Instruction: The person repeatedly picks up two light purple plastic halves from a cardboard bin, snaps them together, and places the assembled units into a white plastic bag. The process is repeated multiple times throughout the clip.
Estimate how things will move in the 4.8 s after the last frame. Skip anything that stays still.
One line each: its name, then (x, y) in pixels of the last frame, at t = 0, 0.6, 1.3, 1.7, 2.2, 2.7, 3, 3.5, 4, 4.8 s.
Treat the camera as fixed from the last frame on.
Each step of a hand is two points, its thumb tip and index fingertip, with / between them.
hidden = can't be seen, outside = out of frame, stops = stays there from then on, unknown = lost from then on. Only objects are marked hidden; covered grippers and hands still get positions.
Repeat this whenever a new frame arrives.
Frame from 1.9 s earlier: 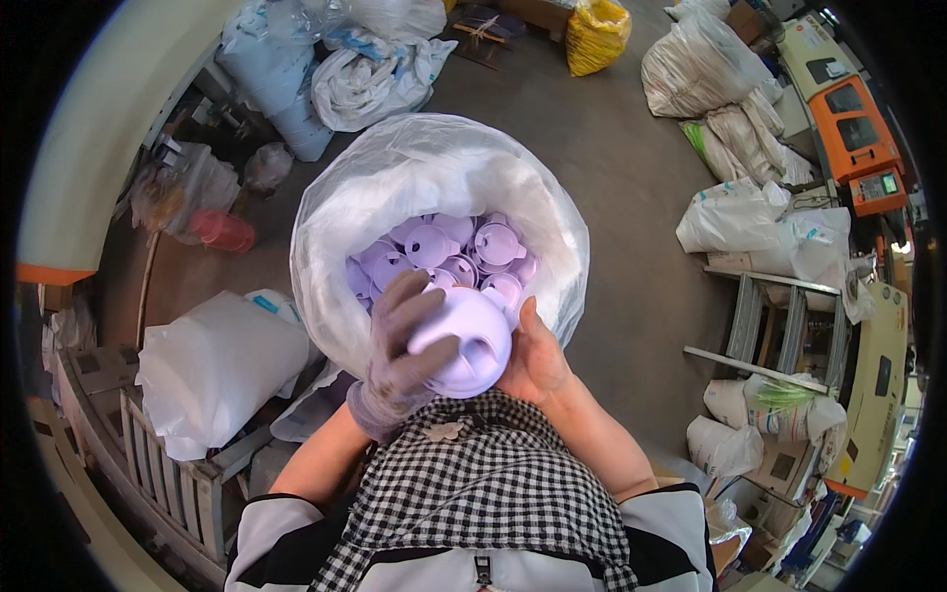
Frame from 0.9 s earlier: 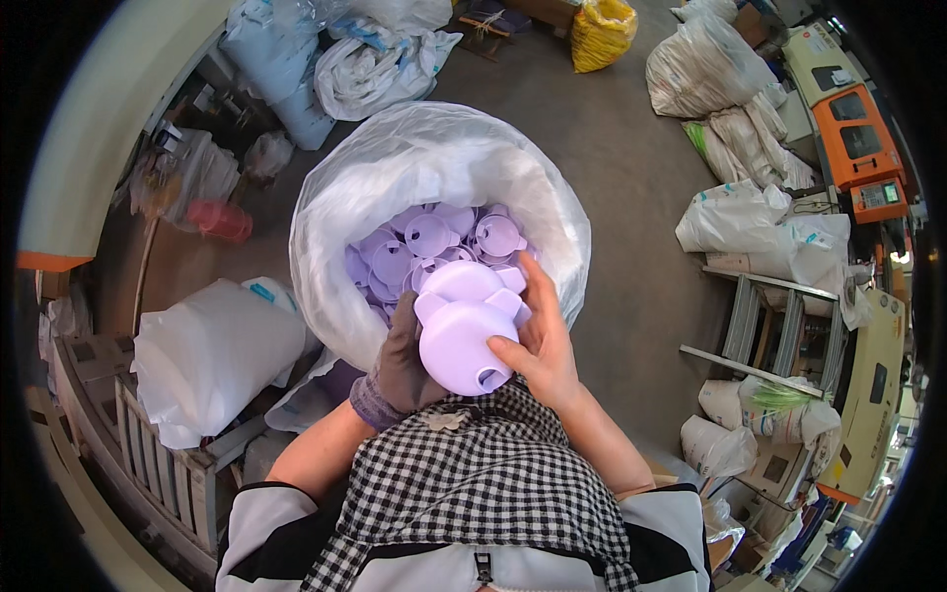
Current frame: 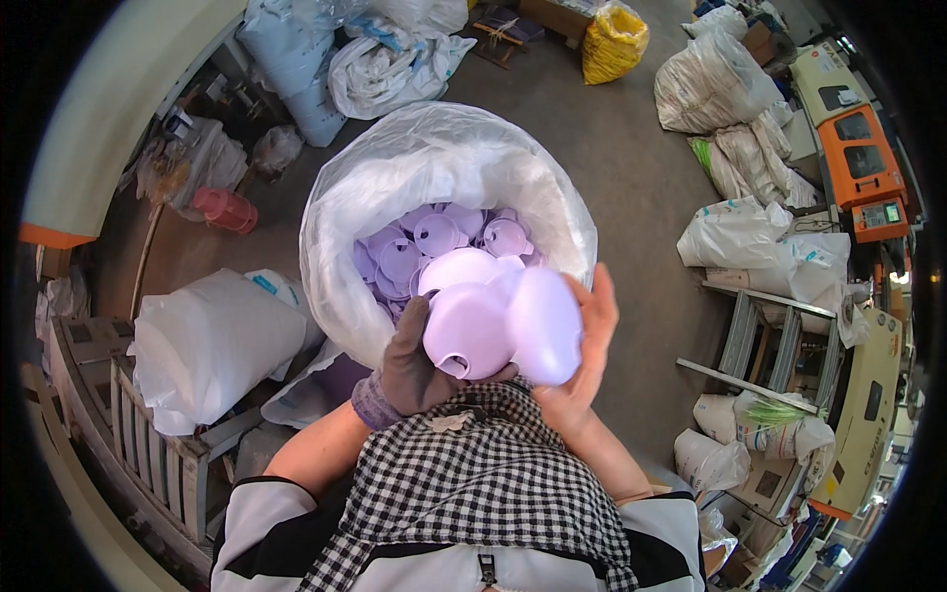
stack of light purple plastic lids: (466, 314) (465, 297) (458, 299) (461, 305) (430, 301) (455, 301) (458, 299) hidden hidden hidden
light purple plastic lid: hidden hidden hidden (464, 325) (531, 339) (540, 274) (529, 269) hidden hidden hidden
white plastic bag of purple parts: (448, 240) (448, 240) (448, 240) (448, 240) (448, 240) (448, 240) (448, 240) (448, 240) (459, 240) (474, 272)
left hand: (411, 336)/(474, 278) (413, 291)/(464, 275) (403, 290)/(470, 268) (403, 291)/(482, 275) (444, 342)/(476, 314) (372, 271)/(478, 275) (372, 264)/(480, 271) (472, 326)/(481, 289) (472, 240)/(460, 193) (387, 298)/(419, 261)
right hand: (515, 389)/(602, 267) (461, 358)/(528, 283) (487, 377)/(578, 300) (457, 383)/(553, 285) (495, 372)/(578, 325) (546, 284)/(568, 252) (531, 287)/(554, 247) (552, 298)/(597, 291) (577, 320)/(589, 308) (572, 399)/(589, 374)

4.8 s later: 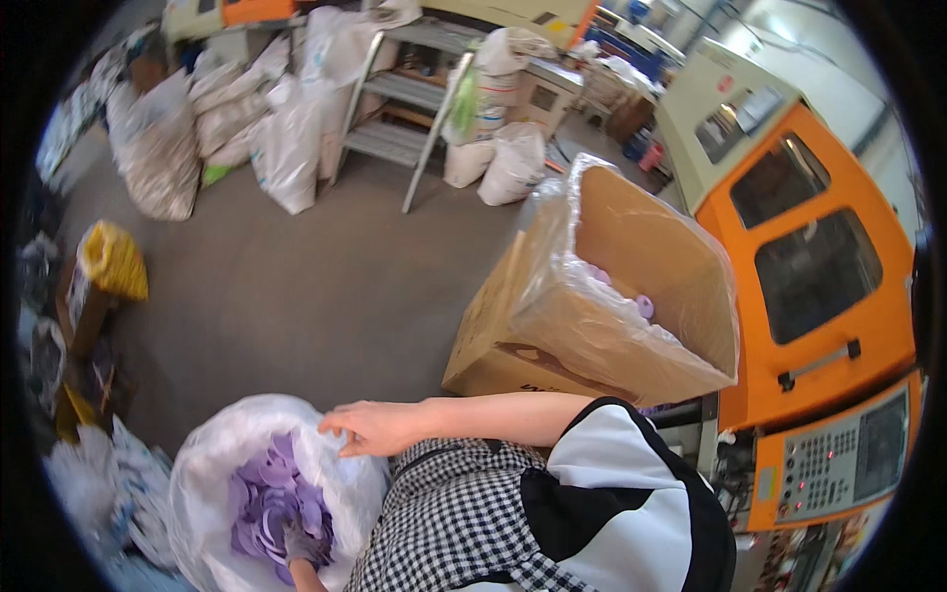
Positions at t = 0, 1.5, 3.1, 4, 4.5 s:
white plastic bag of purple parts: (277, 496) (396, 444) (372, 432) (373, 448) (370, 450)
left hand: (330, 543)/(294, 514) (422, 382)/(409, 361) (433, 395)/(421, 365) (439, 405)/(428, 380) (445, 408)/(431, 384)
right hand: (344, 454)/(324, 430) (609, 341)/(602, 339) (614, 316)/(623, 306) (588, 290)/(587, 281) (580, 292)/(587, 270)

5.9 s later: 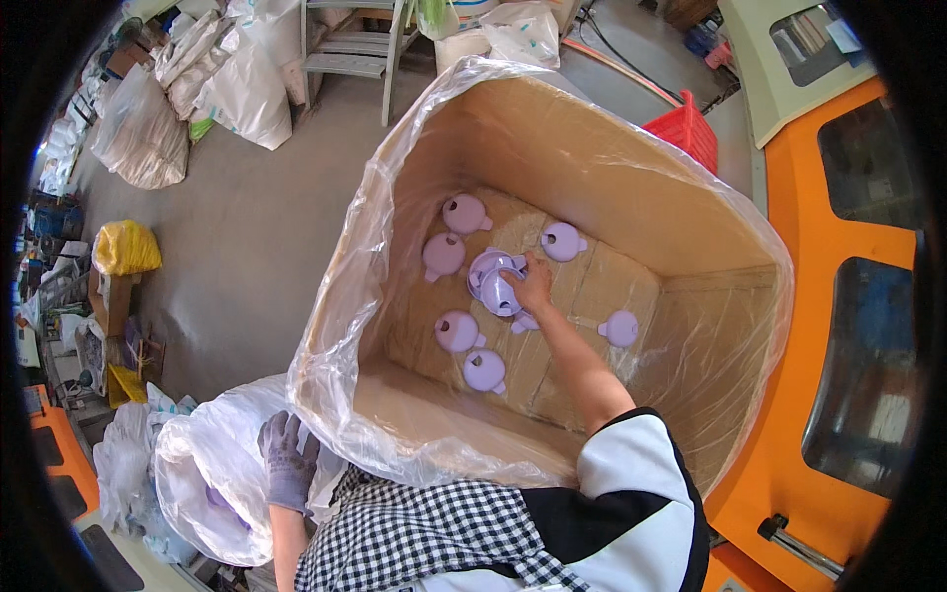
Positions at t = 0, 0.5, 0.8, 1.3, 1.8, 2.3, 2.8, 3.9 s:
stack of light purple plastic lids: (499, 281) (467, 293) (452, 300) (424, 303) (465, 272) (186, 460) (199, 547) (189, 546)
left hand: (312, 441)/(296, 416) (322, 445)/(304, 420) (327, 444)/(309, 423) (331, 454)/(313, 429) (321, 451)/(296, 426) (203, 518)/(201, 453) (203, 558)/(193, 522) (201, 562)/(189, 528)
right hand: (501, 272)/(522, 255) (463, 292)/(476, 273) (452, 298)/(463, 275) (425, 303)/(433, 288) (473, 264)/(472, 243) (172, 456)/(157, 401) (206, 540)/(200, 558) (198, 534)/(162, 508)

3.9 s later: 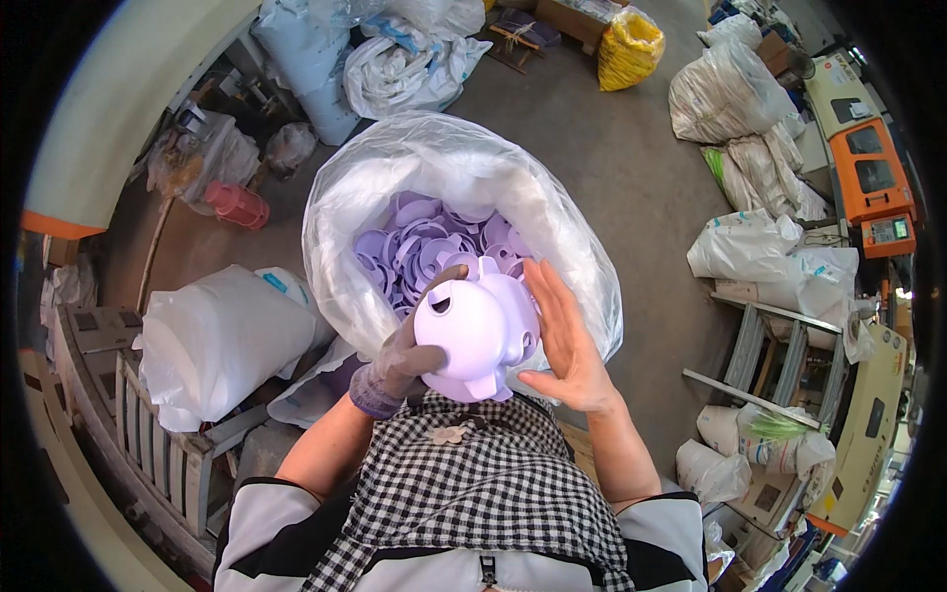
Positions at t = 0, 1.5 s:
stack of light purple plastic lids: (473, 329) (493, 323)
left hand: (440, 360)/(463, 269) (408, 368)/(442, 281)
right hand: (513, 377)/(546, 262) (502, 383)/(620, 276)

